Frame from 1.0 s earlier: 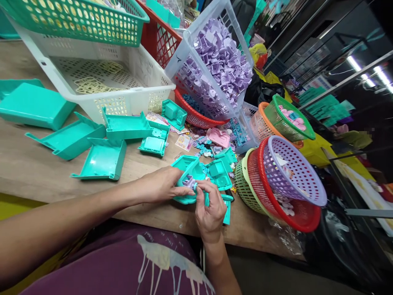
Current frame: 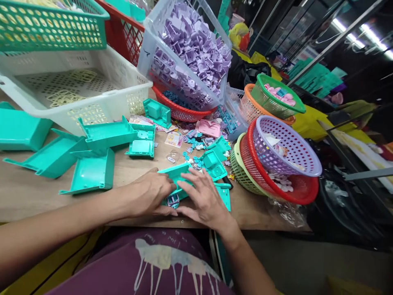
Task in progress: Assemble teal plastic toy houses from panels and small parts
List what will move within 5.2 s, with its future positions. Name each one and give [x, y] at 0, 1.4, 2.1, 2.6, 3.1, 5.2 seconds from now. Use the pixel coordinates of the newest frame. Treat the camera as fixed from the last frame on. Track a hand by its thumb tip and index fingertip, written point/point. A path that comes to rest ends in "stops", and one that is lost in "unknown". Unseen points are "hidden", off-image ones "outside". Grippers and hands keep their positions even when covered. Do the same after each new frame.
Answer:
teal toy house body: [178, 180] [171, 182] [158, 170] hidden hidden hidden
right hand: [178, 207]/[177, 183] [172, 193]/[168, 185] [101, 76]/[110, 83] [115, 91]/[116, 90] [113, 84]/[117, 88] [114, 86]/[122, 89]

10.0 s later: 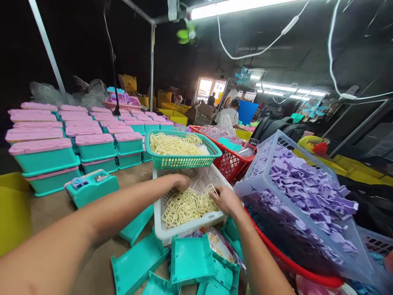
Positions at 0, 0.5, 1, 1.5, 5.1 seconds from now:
pale yellow plastic parts frame: [211, 193] [210, 190] [210, 191] [227, 176] hidden
right hand: [211, 192]/[213, 197] [211, 193]/[213, 195] [212, 188]/[213, 195] [237, 176]/[229, 184] unknown

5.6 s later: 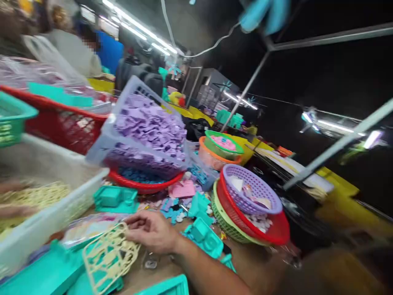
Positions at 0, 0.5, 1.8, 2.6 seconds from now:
pale yellow plastic parts frame: [112, 256] [124, 248] outside outside
yellow plastic accessory frame: [109, 260] [123, 250] outside outside
right hand: [119, 247]/[120, 227] [125, 235]/[122, 226] outside outside

